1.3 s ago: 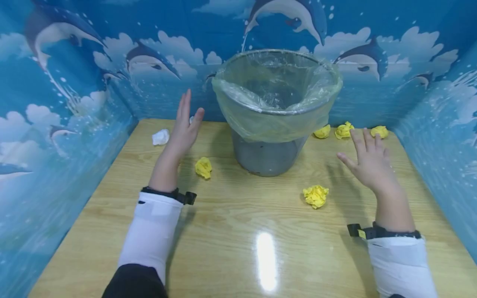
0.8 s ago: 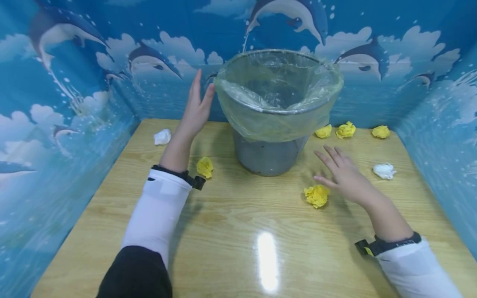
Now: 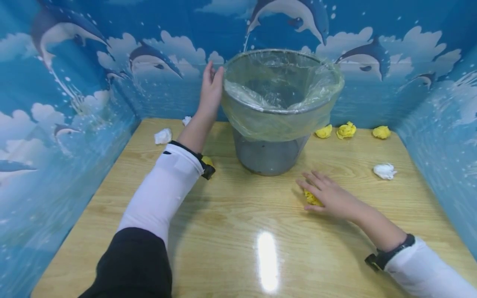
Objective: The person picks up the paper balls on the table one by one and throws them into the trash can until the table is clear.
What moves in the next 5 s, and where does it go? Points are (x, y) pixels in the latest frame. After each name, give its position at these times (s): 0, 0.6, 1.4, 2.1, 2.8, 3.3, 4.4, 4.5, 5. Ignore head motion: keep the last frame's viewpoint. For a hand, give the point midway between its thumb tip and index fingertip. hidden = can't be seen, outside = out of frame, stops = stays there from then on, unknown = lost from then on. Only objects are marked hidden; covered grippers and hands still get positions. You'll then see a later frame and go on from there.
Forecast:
crumpled yellow paper ball: (314, 197) (314, 197) (312, 198) (312, 198) (311, 198) (312, 197) (340, 156) (347, 147) (384, 103)
left hand: (214, 62) (220, 66) (224, 72) (224, 72) unknown
right hand: (300, 195) (301, 197) (302, 195) (304, 198) (305, 199) (305, 200) (332, 158) (338, 150) (373, 102)

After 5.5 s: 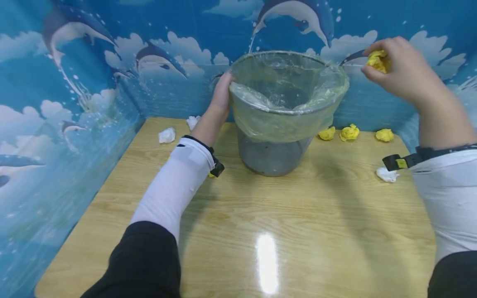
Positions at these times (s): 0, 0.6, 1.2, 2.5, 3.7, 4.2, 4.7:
crumpled yellow paper ball: (379, 61) (334, 49) (300, 60) hidden hidden hidden hidden
right hand: (366, 60) (322, 46) (288, 59) (275, 75) (387, 83) (391, 118) (393, 139)

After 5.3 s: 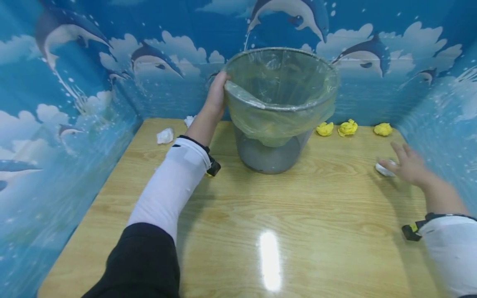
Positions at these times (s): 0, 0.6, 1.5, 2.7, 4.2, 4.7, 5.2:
crumpled white paper ball: (385, 168) (385, 168) (381, 167) (380, 169) (381, 167) (386, 161) (393, 142)
right hand: (387, 150) (381, 155) (372, 161) (372, 169) (376, 168) (381, 162) (385, 142)

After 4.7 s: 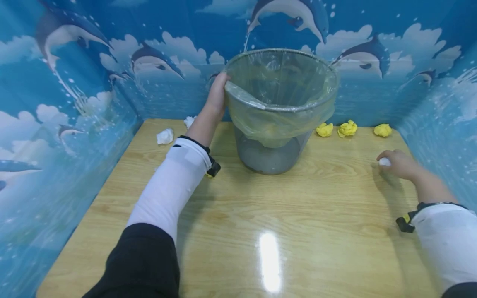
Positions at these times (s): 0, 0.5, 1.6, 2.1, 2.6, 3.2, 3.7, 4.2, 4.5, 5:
crumpled white paper ball: (385, 161) (392, 143) (411, 79) (387, 54) (338, 56) (295, 66) (293, 68) hidden hidden hidden
right hand: (381, 163) (385, 143) (403, 80) (378, 57) (332, 59) (287, 68) (284, 71) (284, 71) (290, 68) (331, 59)

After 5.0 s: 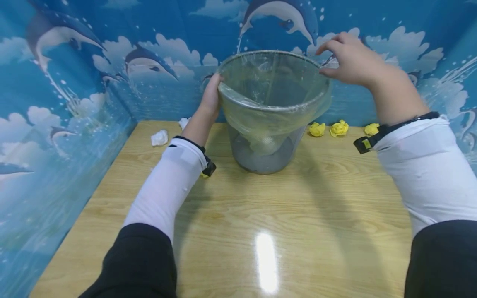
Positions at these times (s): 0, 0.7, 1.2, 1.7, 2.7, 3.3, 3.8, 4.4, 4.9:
crumpled yellow paper ball: (372, 129) (372, 129) (372, 129) (372, 129) (372, 129) (372, 129) (367, 131) (367, 138) (370, 140)
right hand: (320, 60) (369, 68) (367, 94) (368, 127) (367, 134) (366, 130) (365, 132) (362, 142) (365, 146)

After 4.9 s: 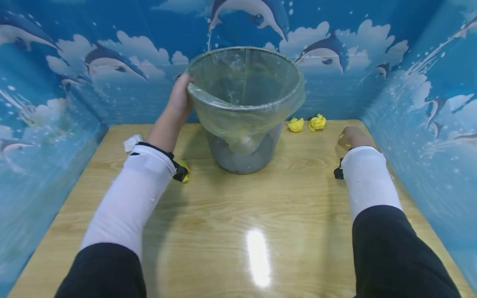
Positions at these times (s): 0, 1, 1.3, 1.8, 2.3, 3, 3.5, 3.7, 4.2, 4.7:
crumpled yellow paper ball: (342, 136) (348, 132) (352, 126) (359, 104) (370, 84) (359, 48) (323, 39) (309, 41) (275, 50) (257, 59)
right hand: (341, 140) (345, 134) (350, 127) (355, 105) (364, 85) (351, 46) (315, 38) (299, 39) (264, 50) (248, 60)

